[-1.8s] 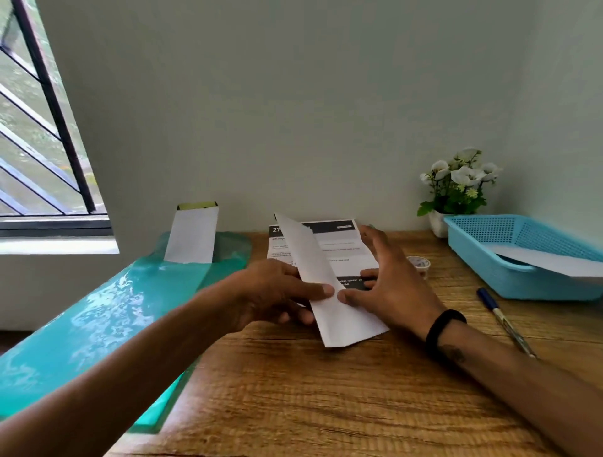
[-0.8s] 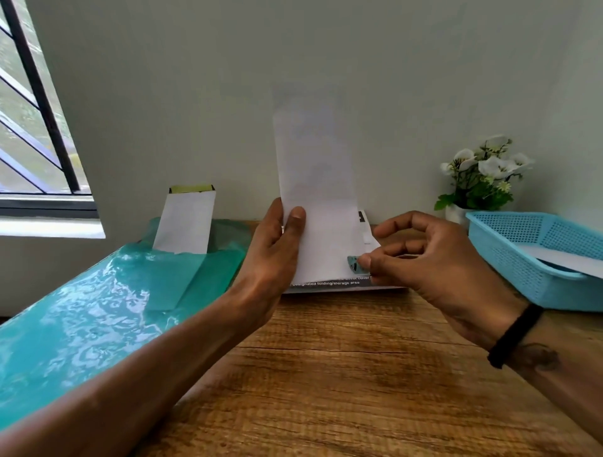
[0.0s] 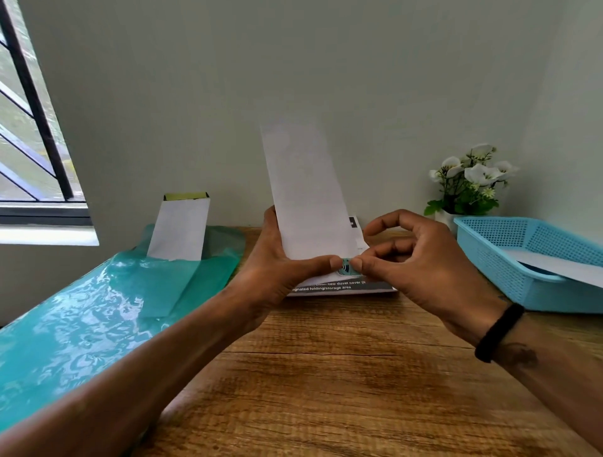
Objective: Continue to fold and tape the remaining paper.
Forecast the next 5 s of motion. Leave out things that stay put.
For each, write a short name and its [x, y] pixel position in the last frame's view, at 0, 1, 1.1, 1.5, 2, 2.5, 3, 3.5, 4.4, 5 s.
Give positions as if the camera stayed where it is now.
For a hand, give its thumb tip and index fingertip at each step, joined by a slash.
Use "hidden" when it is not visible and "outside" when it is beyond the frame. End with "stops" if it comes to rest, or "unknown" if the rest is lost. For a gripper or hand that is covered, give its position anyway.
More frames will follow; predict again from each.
white envelope: [309, 198] [310, 185] [310, 184] [312, 178] [315, 183] [324, 186] [319, 188] [305, 198] [407, 156] [589, 199]
small teal sticker: [346, 267] [343, 268] [342, 268] [348, 265] [341, 257] [348, 263] [344, 260] [324, 267] [456, 194] outside
left hand: [342, 267]/[302, 208] [337, 268]/[303, 208] [335, 269]/[302, 208] [340, 267]/[308, 208] [334, 264]/[303, 213] [340, 257]/[306, 208] [325, 236]/[297, 204] [274, 179]/[280, 177] [450, 120]/[452, 75] outside
right hand: [355, 261]/[367, 230] [348, 264]/[363, 229] [346, 266]/[362, 228] [357, 256]/[370, 226] [356, 272]/[363, 229] [356, 260]/[365, 225] [358, 272]/[361, 226] [366, 168]/[378, 153] [596, 92]/[587, 90] outside

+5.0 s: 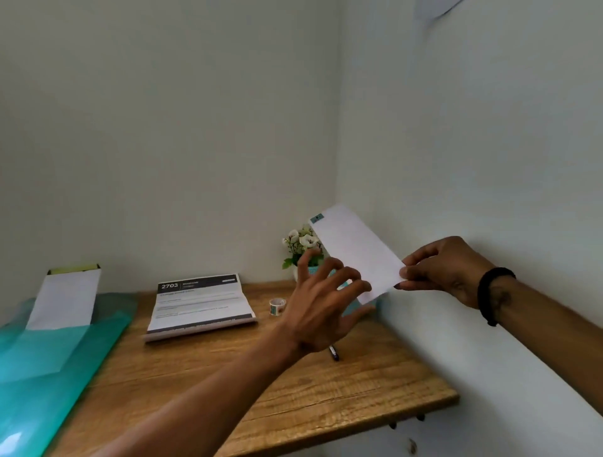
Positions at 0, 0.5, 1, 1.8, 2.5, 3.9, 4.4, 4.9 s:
white envelope: [356, 253] [369, 290] [368, 284] [363, 286] [289, 279] stops
printed paper sheet: [200, 305] [200, 305] [200, 305] [200, 305] [200, 305] [195, 316] [187, 321] [200, 330]
left hand: [369, 306]/[365, 292] [353, 311]/[359, 299] [346, 304]/[352, 290] [346, 303]/[353, 286] [261, 277]/[257, 283] [160, 293]/[162, 285] [162, 298]/[160, 294] [165, 306]/[174, 300]
right hand: [407, 281]/[409, 274] [395, 290]/[395, 287] [382, 280]/[375, 277] [381, 289]/[374, 281] [291, 292]/[297, 286] [231, 289]/[249, 256] [235, 293]/[243, 276] [258, 301]/[243, 292]

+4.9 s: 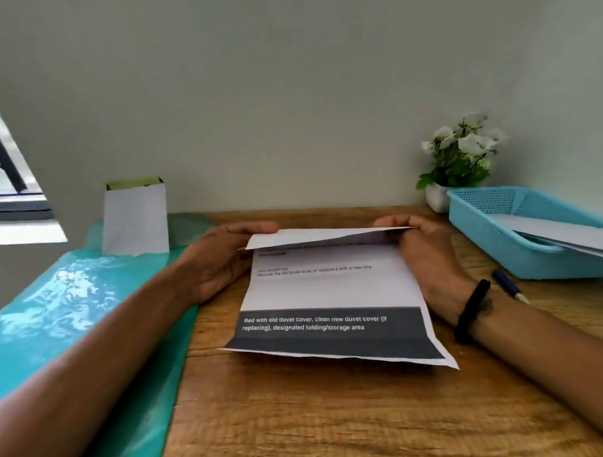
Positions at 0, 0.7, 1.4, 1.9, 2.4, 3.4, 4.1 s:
printed paper sheet: [334, 292] [318, 262] [322, 231] [322, 248] [318, 226] [312, 249] [319, 229]
left hand: [268, 236]/[279, 229] [268, 226]/[272, 220] [268, 239]/[274, 234] [267, 233]/[274, 229] [216, 205]/[210, 231] [265, 213]/[274, 219] [291, 220]/[294, 203]
right hand: [396, 239]/[377, 224] [358, 236]/[368, 211] [366, 233]/[367, 213] [384, 202]/[359, 211] [359, 241]/[370, 209] [367, 239]/[356, 230] [343, 236]/[338, 216]

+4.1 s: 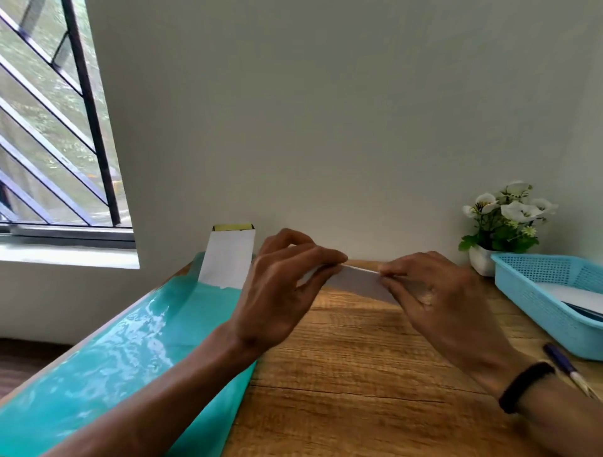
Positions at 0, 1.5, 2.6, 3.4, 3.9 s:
printed paper sheet: [360, 282] [357, 341] stops
white envelope with yellow flap: [226, 262] [218, 272] [268, 187] [302, 249] [338, 275]
left hand: [336, 271]/[340, 256] [203, 259]/[199, 256] [216, 232]/[201, 222] [309, 292]/[302, 212] [320, 314]/[333, 234]
right hand: [383, 290]/[379, 271] [235, 265]/[241, 268] [305, 189]/[307, 181] [398, 246]/[397, 230] [413, 289]/[408, 257]

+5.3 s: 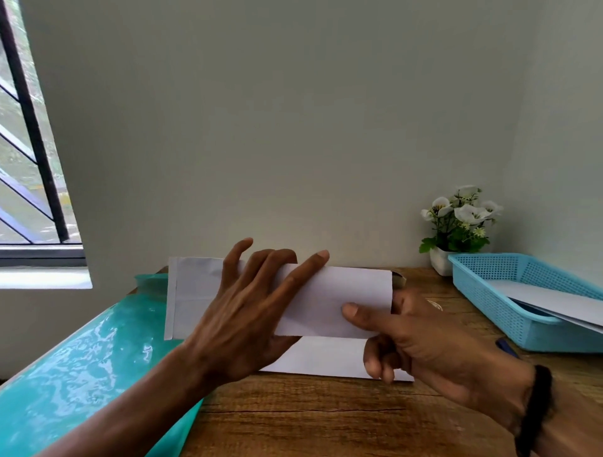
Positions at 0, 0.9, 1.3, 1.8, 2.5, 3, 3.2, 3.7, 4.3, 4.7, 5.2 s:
printed paper sheet: [325, 358] [325, 358] [334, 349] [373, 261] [362, 270] [368, 284] [358, 293] [349, 284] hidden hidden hidden
white envelope with yellow flap: [287, 302] [236, 269] [229, 250] [201, 253] [213, 265] [223, 273] [242, 280] [243, 276] [269, 282] [279, 290] [386, 423]
left hand: [306, 328]/[311, 252] [259, 297]/[252, 236] [255, 280]/[217, 218] [218, 272]/[197, 224] [239, 289]/[224, 232] [250, 301]/[243, 234] [261, 309]/[263, 240] [269, 307]/[266, 239] [293, 312]/[290, 241] [327, 322]/[309, 237] [327, 312]/[328, 305]
right hand: [346, 308]/[332, 300] [365, 311]/[369, 295] [361, 368]/[357, 315] [411, 264]/[410, 254] [401, 274]/[397, 262] [402, 280]/[398, 268] [384, 288]/[381, 269] [379, 285]/[383, 275] [335, 338]/[329, 284] [358, 297]/[357, 274] [362, 306]/[360, 290]

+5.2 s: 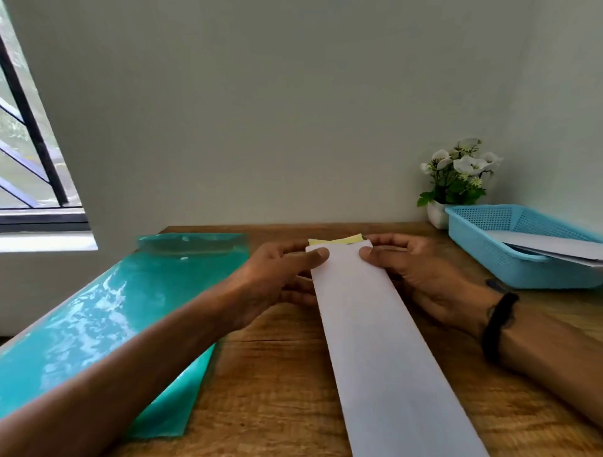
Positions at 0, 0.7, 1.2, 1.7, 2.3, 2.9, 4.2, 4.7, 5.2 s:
white envelope with yellow flap: [382, 349] [385, 365] [391, 348] [336, 342] [346, 303] [340, 296] stops
small roll of sticker tape: [422, 255] [422, 255] [422, 255] [422, 255] [422, 255] [422, 255] [346, 254] [338, 260] [338, 257]
left hand: [328, 255]/[328, 251] [330, 266]/[328, 257] [335, 252]/[337, 250] [317, 251]/[319, 255] [311, 234]/[305, 221] [349, 294]/[344, 263] [331, 257]/[328, 252] [328, 255]/[322, 257] [310, 244]/[309, 247]
right hand: [361, 251]/[359, 237] [351, 266]/[354, 255] [376, 217]/[363, 229] [336, 256]/[339, 225] [360, 260]/[368, 247] [405, 271]/[406, 238] [351, 264]/[352, 251] [347, 267]/[344, 260] [350, 268]/[347, 261]

